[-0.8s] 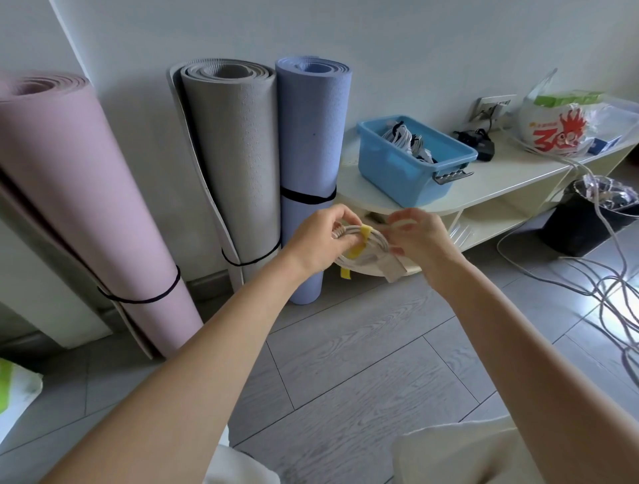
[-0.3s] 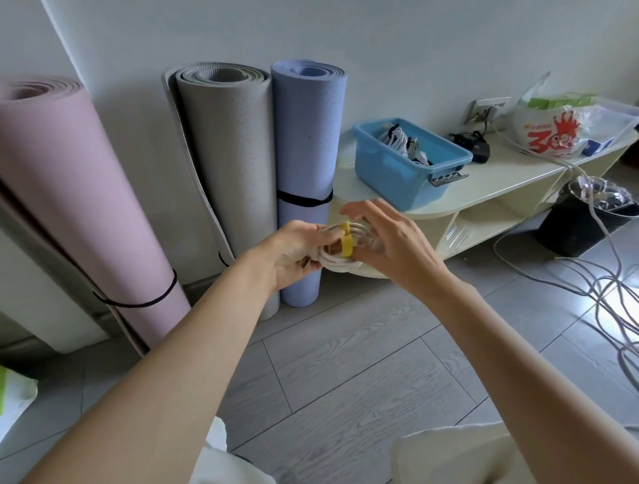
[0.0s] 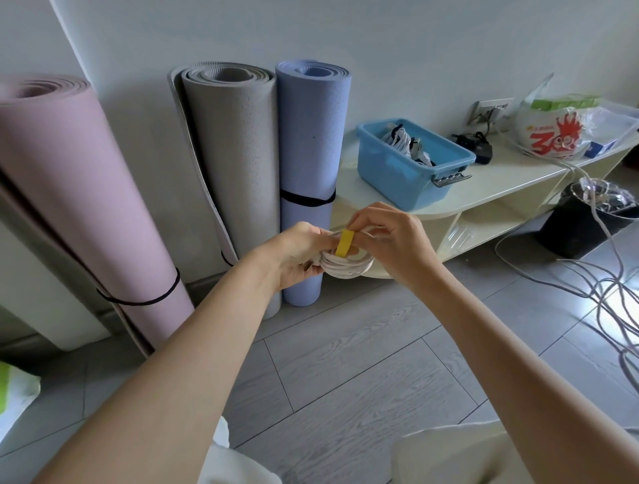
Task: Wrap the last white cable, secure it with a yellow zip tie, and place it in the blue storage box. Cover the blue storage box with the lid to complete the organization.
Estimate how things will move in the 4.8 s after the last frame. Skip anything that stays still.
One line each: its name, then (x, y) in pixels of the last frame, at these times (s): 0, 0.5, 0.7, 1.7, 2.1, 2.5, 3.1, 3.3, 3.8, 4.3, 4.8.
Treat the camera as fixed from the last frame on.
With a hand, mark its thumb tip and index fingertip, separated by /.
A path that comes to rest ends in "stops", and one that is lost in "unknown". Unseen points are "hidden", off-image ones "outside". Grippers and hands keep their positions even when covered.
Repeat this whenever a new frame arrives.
coiled white cable with yellow tie: (345, 255) (357, 265) (368, 268) (358, 245) (356, 226) (346, 211) (438, 133) (431, 148) hidden hidden hidden
white plastic box lid with handle: hidden hidden hidden hidden hidden hidden hidden hidden outside outside (534, 398)
left hand: (354, 246)/(354, 248) (364, 249)/(356, 247) (378, 255)/(380, 234) (363, 227)/(365, 236) (346, 197)/(362, 216) (317, 181)/(340, 199) (396, 169)/(400, 174) (398, 182)/(408, 188) (486, 287)/(498, 297) (495, 393)/(500, 403) (475, 360)/(471, 343)
right hand: (346, 236)/(346, 235) (358, 237)/(356, 239) (362, 248)/(360, 252) (357, 245)/(355, 215) (363, 222)/(361, 208) (357, 207)/(345, 200) (444, 133)/(444, 137) (447, 162)/(439, 156) (511, 305)/(502, 307) (506, 439)/(494, 435) (486, 350)/(476, 336)

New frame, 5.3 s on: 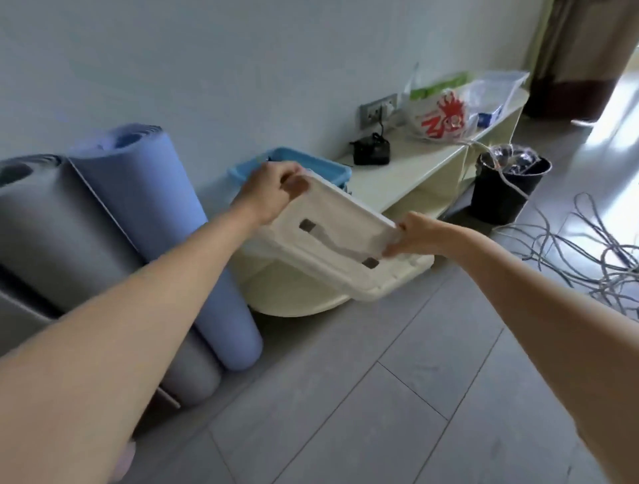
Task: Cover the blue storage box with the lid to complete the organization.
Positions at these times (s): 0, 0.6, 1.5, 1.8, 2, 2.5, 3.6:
white plastic box lid with handle: (339, 237) (224, 30) (253, 141) (248, 146) (258, 145) (255, 146) (270, 158)
blue storage box: (290, 170) (290, 170) (290, 170) (290, 170) (290, 170) (290, 170) (285, 201)
left hand: (309, 180)/(302, 185) (225, 90)/(209, 49) (271, 164)/(275, 164) (272, 181)/(273, 172) (272, 179)/(273, 168) (273, 174)/(275, 168) (231, 190)/(227, 191)
right hand: (382, 255)/(384, 246) (314, 54)/(292, 46) (280, 168)/(290, 165) (310, 166)/(288, 167) (326, 203)/(298, 164) (317, 181)/(300, 169) (296, 174)/(306, 173)

